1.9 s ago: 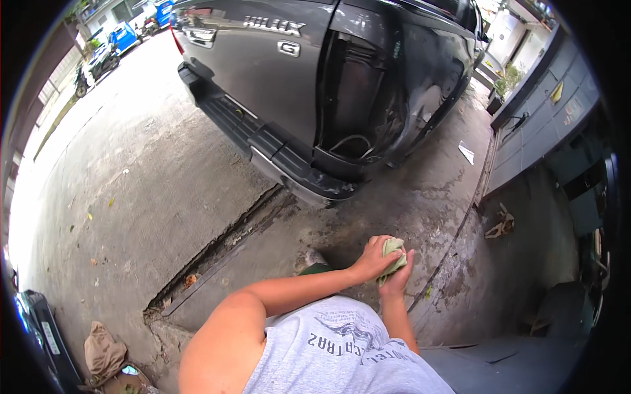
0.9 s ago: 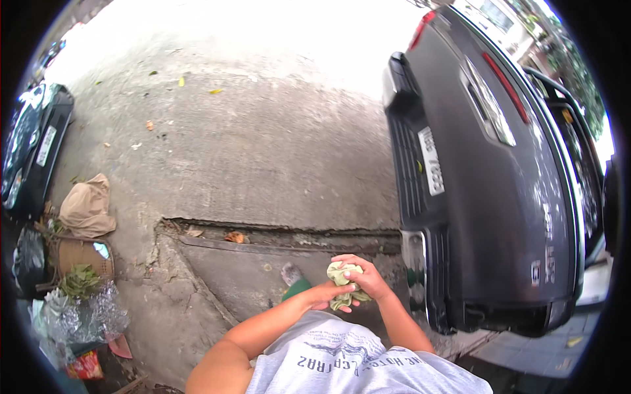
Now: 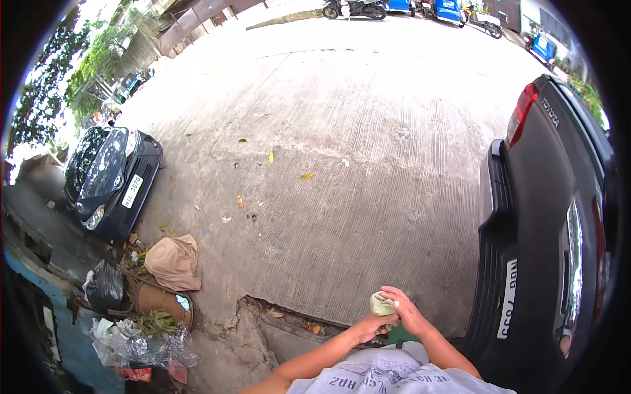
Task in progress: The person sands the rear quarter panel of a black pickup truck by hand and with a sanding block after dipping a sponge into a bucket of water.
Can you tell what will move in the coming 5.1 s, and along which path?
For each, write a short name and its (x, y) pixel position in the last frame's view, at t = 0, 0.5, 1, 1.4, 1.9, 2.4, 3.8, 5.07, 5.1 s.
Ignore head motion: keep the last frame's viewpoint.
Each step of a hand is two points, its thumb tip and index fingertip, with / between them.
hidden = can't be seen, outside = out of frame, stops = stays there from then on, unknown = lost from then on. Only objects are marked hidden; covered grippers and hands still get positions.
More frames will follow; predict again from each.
light green cloth: (383, 306) (436, 202) (384, 130) (402, 103) (470, 146) hidden hidden (391, 233) (389, 233)
left hand: (395, 318)/(396, 313) (440, 206)/(446, 212) (393, 132)/(395, 138) (410, 106)/(407, 110) (461, 117)/(458, 125) (480, 125)/(478, 133) (498, 121)/(499, 127) (470, 191)/(466, 190) (469, 201)/(466, 200)
right hand: (391, 308)/(385, 296) (428, 185)/(420, 178) (373, 114)/(375, 115) (409, 97)/(410, 99) (465, 138)/(470, 146) unknown

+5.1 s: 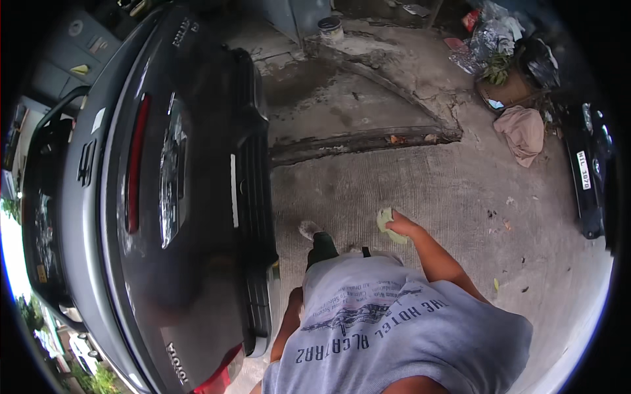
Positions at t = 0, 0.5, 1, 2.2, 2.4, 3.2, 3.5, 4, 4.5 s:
light green cloth: (389, 224) (393, 180) (393, 147) (305, 20) (308, 25) (329, 45) stops
left hand: (297, 283)/(300, 285) (297, 169)/(298, 175) (307, 112)/(309, 116) (296, 20)/(307, 27) (307, 24)/(312, 27) (327, 43)/(332, 47) stops
right hand: (384, 223)/(388, 210) (405, 222)/(405, 226) (397, 144)/(402, 154) (299, 9)/(300, 11) (306, 14)/(307, 17) (339, 25)/(339, 26) (346, 38)/(349, 40) (351, 44)/(353, 46) (356, 44)/(358, 45)

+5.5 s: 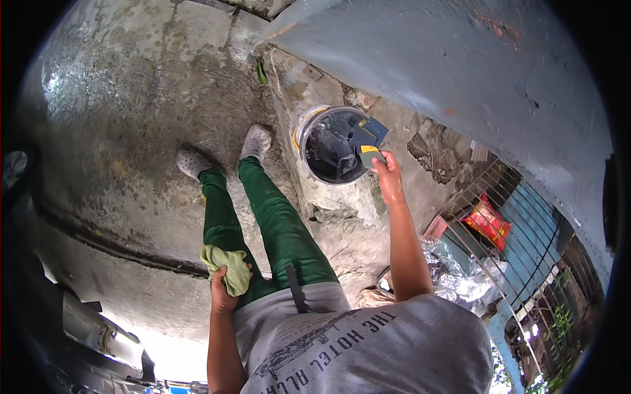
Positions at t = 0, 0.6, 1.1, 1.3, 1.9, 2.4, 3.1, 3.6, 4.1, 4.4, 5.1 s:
light green cloth: (228, 268) (226, 268) (255, 232) (291, 199) (329, 143) (382, 187) (55, 328) hidden hidden hidden hidden
dark blue-gray sanding block: (369, 144) (329, 131) (365, 155) (375, 162) (343, 128) (409, 158) hidden hidden hidden hidden hidden
left hand: (223, 267)/(236, 256) (221, 267)/(234, 256) (262, 239)/(258, 223) (304, 206)/(297, 192) (289, 225)/(289, 211) (318, 252)/(298, 212) unknown
right hand: (374, 159)/(373, 153) (322, 130)/(336, 124) (379, 154)/(371, 152) (388, 165)/(379, 165) (339, 124)/(344, 129) (411, 173)/(407, 170) unknown

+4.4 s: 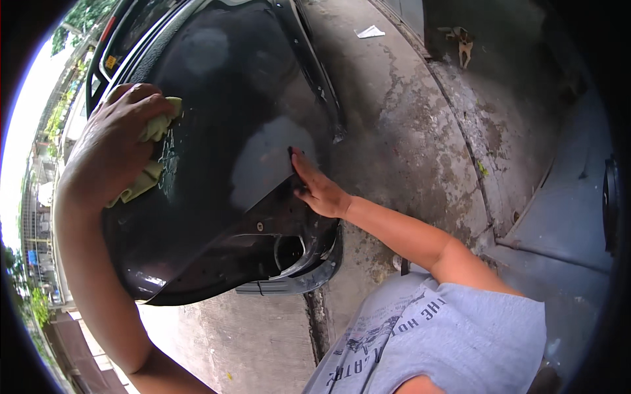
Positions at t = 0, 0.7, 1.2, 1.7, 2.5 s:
light green cloth: (150, 148) (146, 156) (148, 159) (142, 158) (134, 164)
dark blue-gray sanding block: (293, 164) hidden hidden (314, 208) hidden
left hand: (142, 146)/(166, 110) (141, 147)/(164, 116) (141, 150)/(162, 116) (130, 149)/(157, 115) (124, 159)/(149, 117)
right hand: (291, 198)/(286, 159) (207, 312)/(174, 262) (248, 243)/(240, 198) (311, 218)/(316, 199) unknown

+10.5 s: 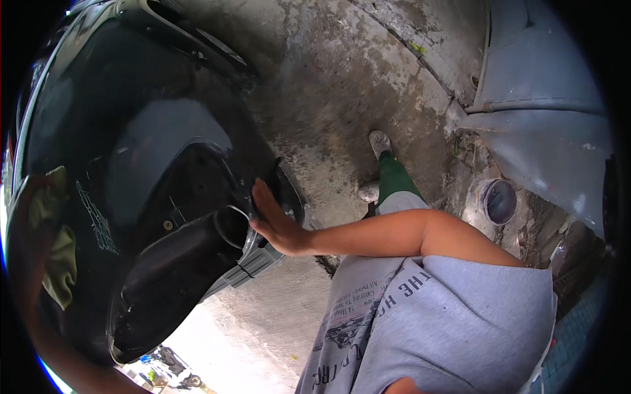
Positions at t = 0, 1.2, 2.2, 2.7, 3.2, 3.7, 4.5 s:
light green cloth: (54, 236) (385, 25) (246, 27) (240, 211) (48, 145) (41, 134) (42, 122)
dark blue-gray sanding block: hidden outside (257, 91) (250, 183) (259, 190) (254, 231) (243, 247)
left hand: (45, 221)/(44, 180) outside (268, 91)/(260, 93) (244, 173)/(257, 207) (247, 196)/(254, 223) (248, 228)/(247, 245) (238, 237)/(239, 252)
right hand: (250, 211)/(253, 179) outside (220, 20)/(220, 39) (234, 223)/(225, 229) (27, 160)/(26, 178) unknown

